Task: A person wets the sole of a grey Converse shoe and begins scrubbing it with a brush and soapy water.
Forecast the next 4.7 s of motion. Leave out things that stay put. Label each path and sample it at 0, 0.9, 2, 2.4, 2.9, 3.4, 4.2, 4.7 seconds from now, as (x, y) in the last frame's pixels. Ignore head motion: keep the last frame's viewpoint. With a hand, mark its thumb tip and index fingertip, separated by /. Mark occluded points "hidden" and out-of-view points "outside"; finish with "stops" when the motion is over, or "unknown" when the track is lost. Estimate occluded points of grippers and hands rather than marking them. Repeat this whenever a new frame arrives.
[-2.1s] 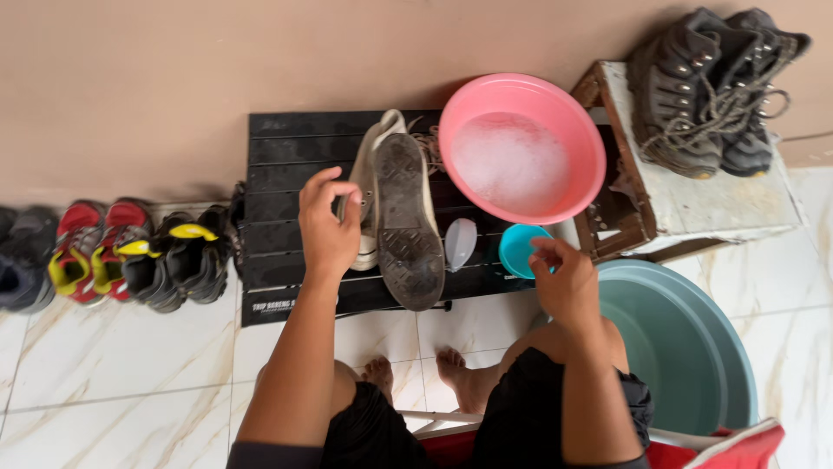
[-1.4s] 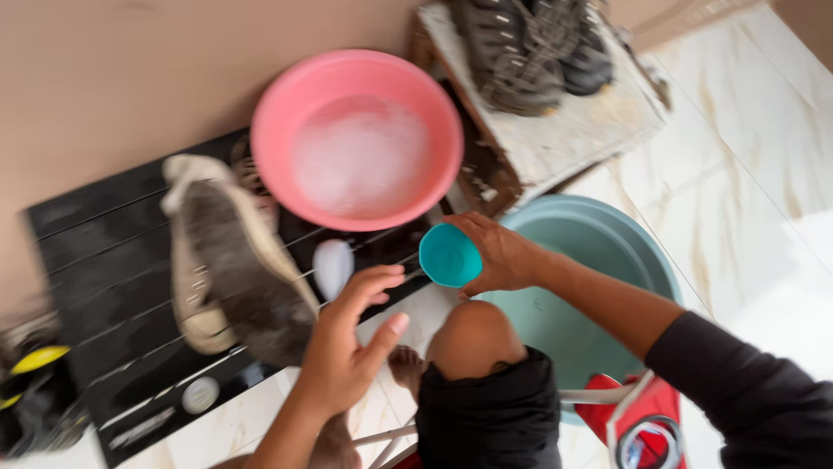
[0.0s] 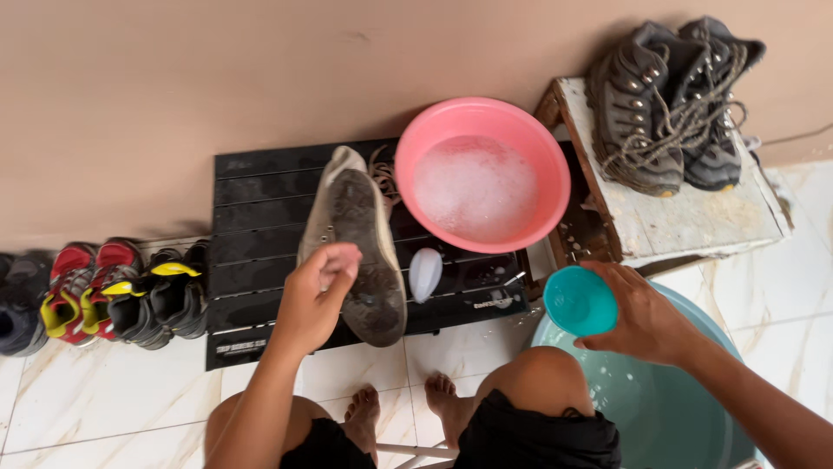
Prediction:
small teal plastic cup: (579, 301) (493, 194) (519, 293) (535, 298) stops
white oval scrub brush: (424, 274) (424, 274) (424, 274) (509, 265) (560, 214) (446, 267) (456, 309) (462, 320)
grey Converse shoe with dark sole: (364, 255) (364, 255) (364, 255) (364, 255) (364, 255) (426, 249) (446, 253) (452, 259)
left hand: (352, 267)/(359, 254) (395, 230)/(396, 219) (434, 252)/(437, 237) (428, 252)/(429, 235) (427, 254)/(415, 219) (424, 262)/(404, 228) (435, 282)/(437, 227) (434, 281)/(434, 222)
right hand: (579, 347)/(582, 264) (477, 231)/(518, 168) (504, 306)/(509, 280) (471, 282)/(486, 260) (564, 228)/(556, 210) (463, 312)/(470, 293) (436, 351)/(437, 297) (436, 352)/(438, 310)

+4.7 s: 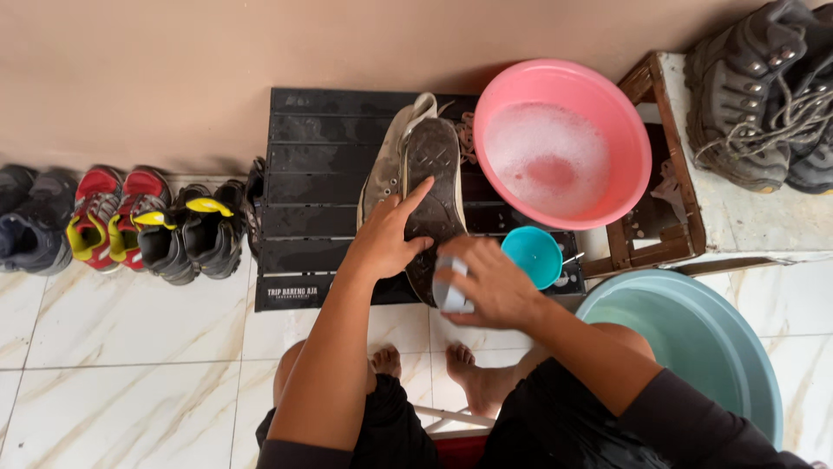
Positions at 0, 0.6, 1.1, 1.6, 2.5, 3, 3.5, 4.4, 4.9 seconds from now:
white oval scrub brush: (450, 284) (465, 253) (471, 253) (456, 265) (438, 256) (439, 235) (420, 243) (429, 225) (442, 224)
left hand: (430, 242)/(429, 177) (431, 235)/(431, 175) (430, 230)/(427, 173) (427, 237)/(426, 172) (418, 217)/(426, 170) (416, 210)/(428, 171) (394, 169)/(429, 172) (388, 167)/(431, 174) (414, 189)/(431, 171)
right hand: (434, 315)/(435, 271) (452, 280)/(464, 236) (456, 278)/(470, 233) (439, 286)/(457, 245) (421, 278)/(433, 230) (419, 253)/(440, 206) (402, 267)/(415, 214) (415, 248)/(432, 199) (425, 243)/(447, 196)

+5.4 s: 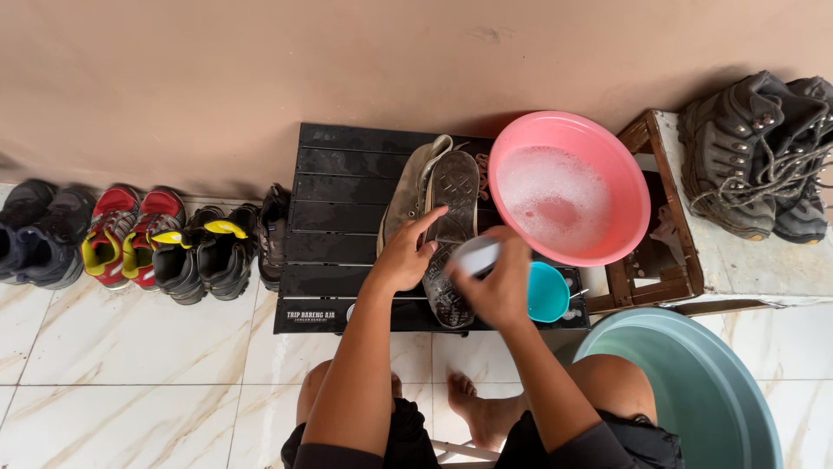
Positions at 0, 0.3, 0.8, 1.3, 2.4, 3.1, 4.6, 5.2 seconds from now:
white oval scrub brush: (474, 255) (469, 243) (465, 237) (458, 243) (447, 272) (454, 276) (469, 282) (453, 295)
left hand: (432, 241)/(445, 204) (426, 208)/(452, 209) (422, 204)/(452, 212) (434, 230)/(448, 209) (433, 242)/(443, 205) stops
right hand: (453, 270)/(486, 235) (443, 257)/(480, 222) (441, 252)/(475, 216) (436, 260)/(466, 223) (426, 294)/(445, 250) (434, 293)/(458, 251) (451, 299)/(471, 259) (433, 322)/(445, 277)

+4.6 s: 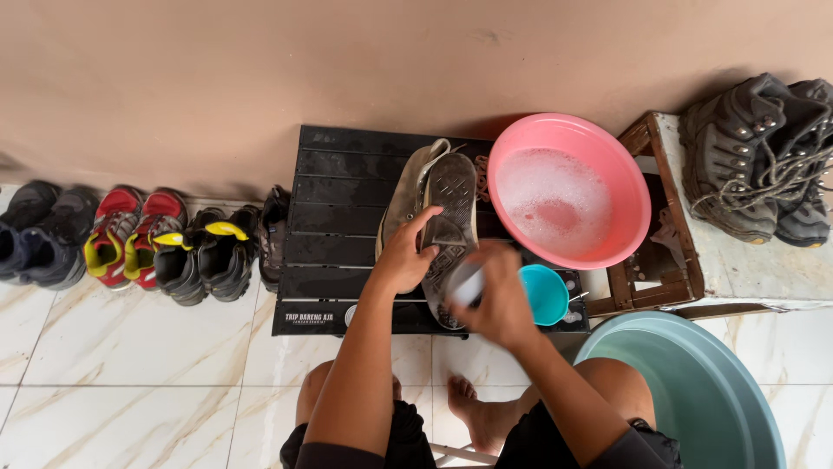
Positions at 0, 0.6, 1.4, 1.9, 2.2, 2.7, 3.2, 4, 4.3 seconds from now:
white oval scrub brush: (466, 284) (450, 297) (453, 302) (450, 302) (449, 305) (457, 309) (474, 280) (481, 270) (483, 270)
left hand: (435, 248)/(438, 206) (433, 249)/(438, 207) (446, 260)/(445, 209) (442, 256)/(441, 204) (442, 258)/(442, 205) (440, 253)/(440, 203) (453, 268)/(452, 215) stops
right hand: (448, 301)/(468, 261) (430, 324)/(442, 279) (438, 328)/(446, 282) (430, 323)/(443, 281) (436, 337)/(438, 292) (438, 328)/(452, 286) (457, 300)/(477, 262) (464, 286)/(485, 245) (459, 295)/(477, 253)

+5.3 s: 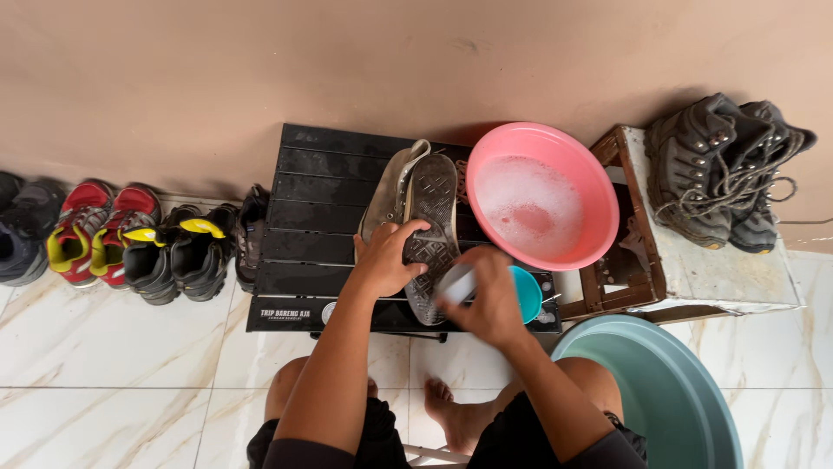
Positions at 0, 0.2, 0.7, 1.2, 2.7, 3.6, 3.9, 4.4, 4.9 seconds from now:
white oval scrub brush: (456, 285) (437, 320) (423, 323) (420, 320) (439, 315) (424, 320) (431, 321) (449, 316) (445, 286)
right hand: (436, 300)/(455, 263) (424, 348)/(421, 306) (418, 345)/(407, 298) (413, 345)/(407, 307) (422, 328)/(443, 298) (391, 328)/(434, 313) (401, 328)/(435, 310) (425, 316)/(457, 315) (429, 311)/(441, 269)

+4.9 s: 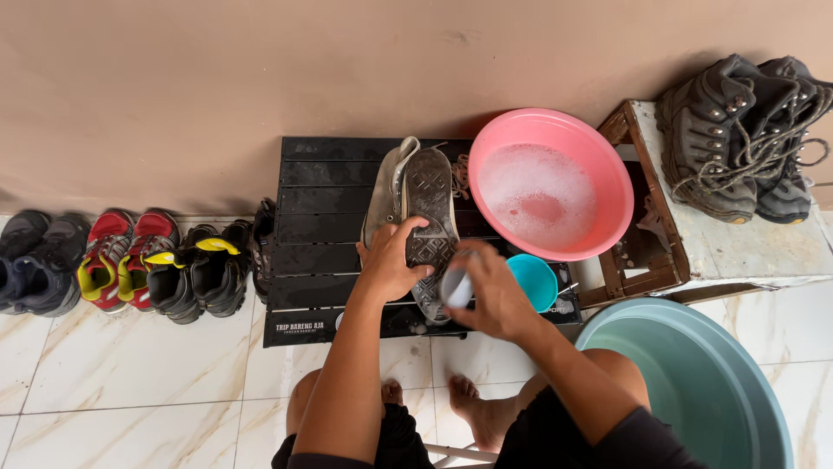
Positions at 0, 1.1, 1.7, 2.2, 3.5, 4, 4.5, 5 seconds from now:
white oval scrub brush: (457, 284) (453, 306) (471, 246) (467, 238) (428, 238) (438, 225) (460, 231) (444, 255)
left hand: (432, 271)/(425, 221) (432, 270)/(426, 220) (431, 273)/(427, 220) (430, 277)/(427, 218) (429, 279)/(423, 221) (429, 277)/(424, 217) (428, 275)/(425, 213) (410, 209)/(422, 210)
right hand: (443, 310)/(451, 267) (447, 335)/(439, 302) (460, 266)/(469, 225) (449, 257)/(472, 217) (409, 259)/(425, 224) (423, 242)/(444, 209) (446, 248)/(467, 219) (427, 268)/(451, 240)

